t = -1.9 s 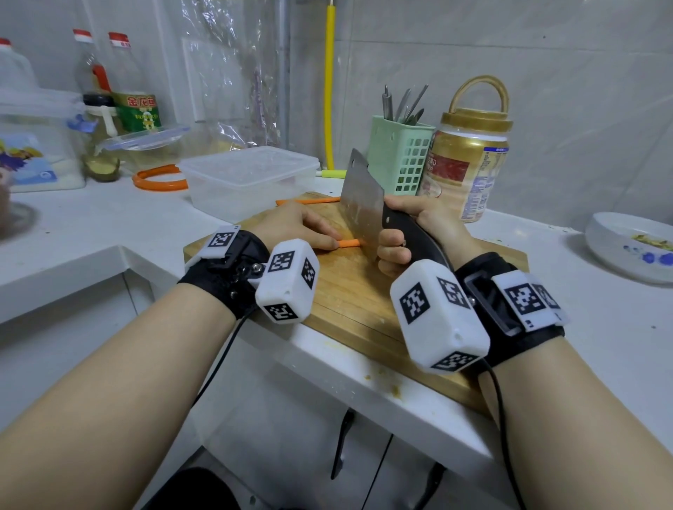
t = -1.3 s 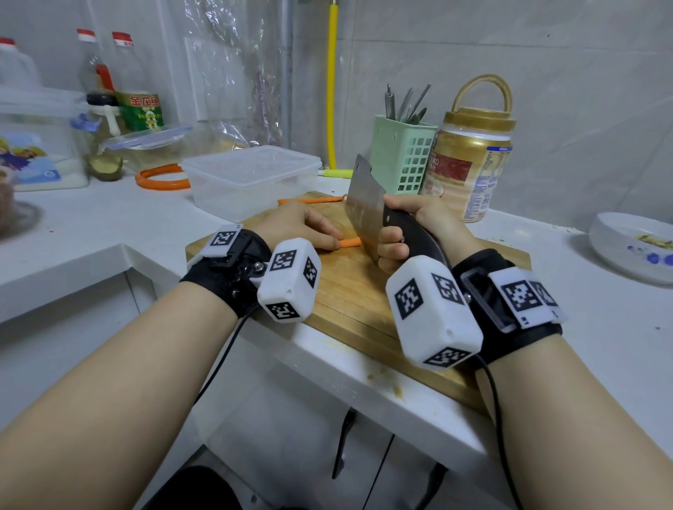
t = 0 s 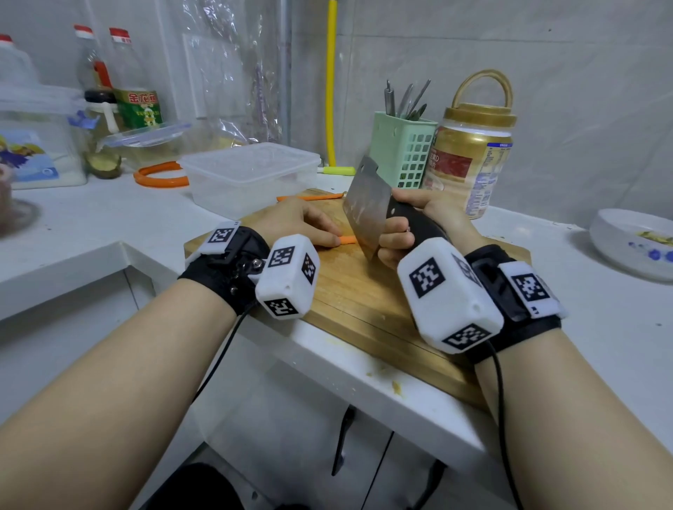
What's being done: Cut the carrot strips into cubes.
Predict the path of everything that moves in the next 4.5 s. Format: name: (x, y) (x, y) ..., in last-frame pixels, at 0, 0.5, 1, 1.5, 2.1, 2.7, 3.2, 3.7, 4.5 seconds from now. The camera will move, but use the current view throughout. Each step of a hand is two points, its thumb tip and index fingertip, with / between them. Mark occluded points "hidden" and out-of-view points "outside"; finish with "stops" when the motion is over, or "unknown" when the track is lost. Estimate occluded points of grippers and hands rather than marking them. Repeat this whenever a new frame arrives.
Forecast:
cleaver with black handle: (369, 207) (364, 203) (347, 201) (365, 207) (361, 197) (345, 202) (363, 197) (357, 199) (358, 201)
right hand: (388, 193)/(396, 213) (384, 194)/(389, 220) (355, 200)/(359, 218) (380, 197)/(386, 217) (381, 193)/(384, 218) (359, 200)/(367, 213) (373, 194)/(375, 216) stops

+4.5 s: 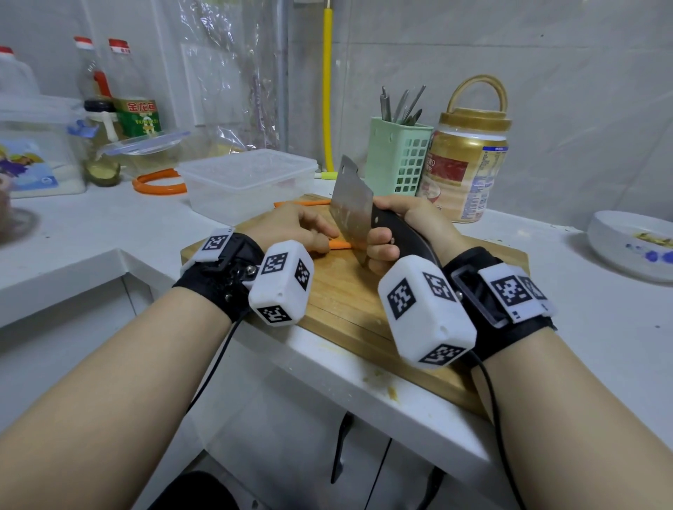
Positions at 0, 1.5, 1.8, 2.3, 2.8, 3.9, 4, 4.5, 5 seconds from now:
right hand: (369, 203)/(372, 223) (374, 202)/(376, 220) (379, 195)/(383, 218) (371, 197)/(375, 220) (365, 202)/(361, 224) (359, 201)/(360, 221) (361, 201)/(361, 222) (381, 194)/(382, 218) (372, 197)/(375, 224)

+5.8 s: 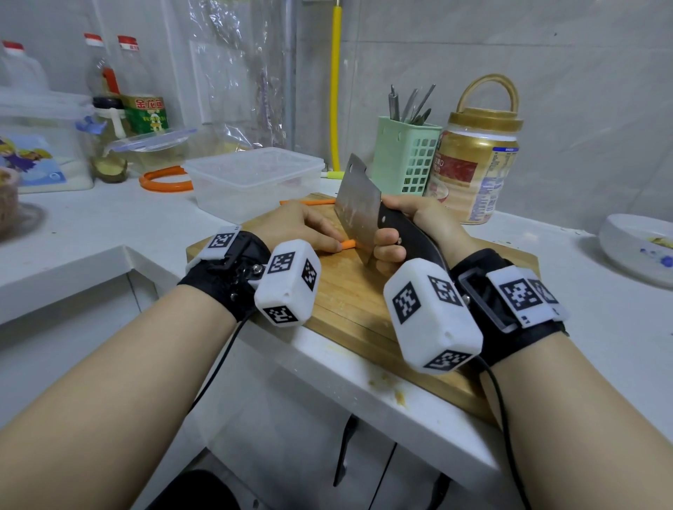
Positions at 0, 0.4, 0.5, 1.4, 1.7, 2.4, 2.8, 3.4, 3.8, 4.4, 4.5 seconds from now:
cleaver with black handle: (361, 206) (364, 192) (360, 196) (371, 207) (364, 199) (354, 200) (356, 206) (361, 204) (354, 201) (351, 207) (357, 209)
right hand: (378, 200)/(378, 225) (384, 190)/(385, 218) (381, 193)/(383, 221) (390, 198)/(392, 218) (385, 194)/(388, 219) (368, 201)/(370, 223) (370, 201)/(374, 220) (371, 203)/(370, 224) (371, 199)/(373, 222) (368, 201)/(370, 224) (374, 201)/(377, 223)

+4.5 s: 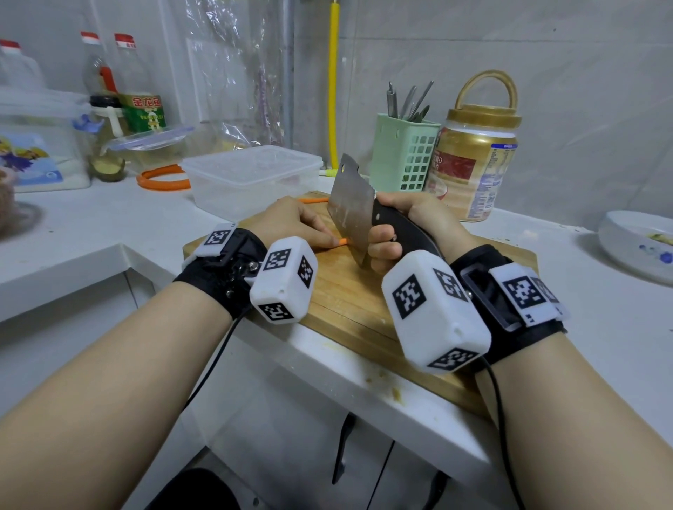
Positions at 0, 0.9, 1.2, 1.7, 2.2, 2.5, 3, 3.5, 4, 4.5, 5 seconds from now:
cleaver with black handle: (353, 206) (345, 201) (348, 198) (351, 207) (351, 198) (342, 209) (355, 204) (359, 203) (353, 204) (364, 196) (359, 190)
left hand: (339, 242)/(332, 242) (341, 246)/(336, 247) (341, 246)/(336, 247) (343, 247)/(338, 248) (324, 227)/(325, 228) (310, 217)/(312, 215) (309, 219)/(313, 219) (341, 244)/(341, 242) (345, 245)/(348, 242) stops
right hand: (371, 198)/(373, 220) (370, 198)/(372, 222) (374, 196)/(374, 218) (376, 199)/(376, 221) (382, 190)/(383, 217) (373, 198)/(376, 222) (387, 193)/(390, 218) (384, 194)/(383, 217) (367, 200)/(364, 220) (388, 192)/(389, 213) (384, 187)/(385, 212)

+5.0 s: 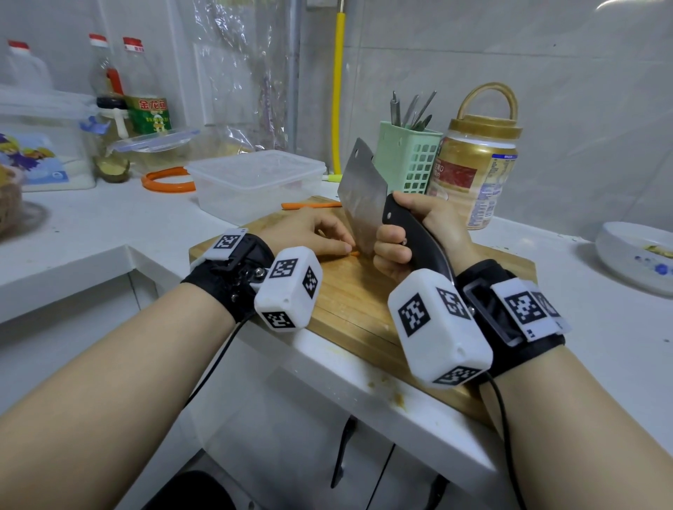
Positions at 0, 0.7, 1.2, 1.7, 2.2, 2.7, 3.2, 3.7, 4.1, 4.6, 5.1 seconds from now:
cleaver with black handle: (365, 198) (389, 213) (399, 200) (401, 197) (395, 202) (392, 202) (380, 209) (375, 209) (369, 212) (376, 206) (370, 208)
carrot strip: (313, 205) (313, 205) (338, 192) (342, 201) (334, 225) (344, 238) (353, 246) (352, 249) stops
left hand: (349, 247)/(352, 244) (323, 224)/(326, 220) (312, 196)/(311, 203) (308, 218)/(316, 214) (300, 237)/(314, 231) (337, 237)/(339, 232) (342, 253)/(345, 247) (350, 251)/(350, 250) stops
right hand: (389, 195)/(390, 220) (407, 206)/(402, 222) (421, 196)/(419, 214) (425, 194)/(431, 217) (420, 196)/(414, 214) (417, 197)/(411, 213) (407, 201)/(406, 220) (399, 204)/(400, 226) (389, 209)/(391, 230) (396, 199)/(404, 223) (390, 202)/(395, 229)

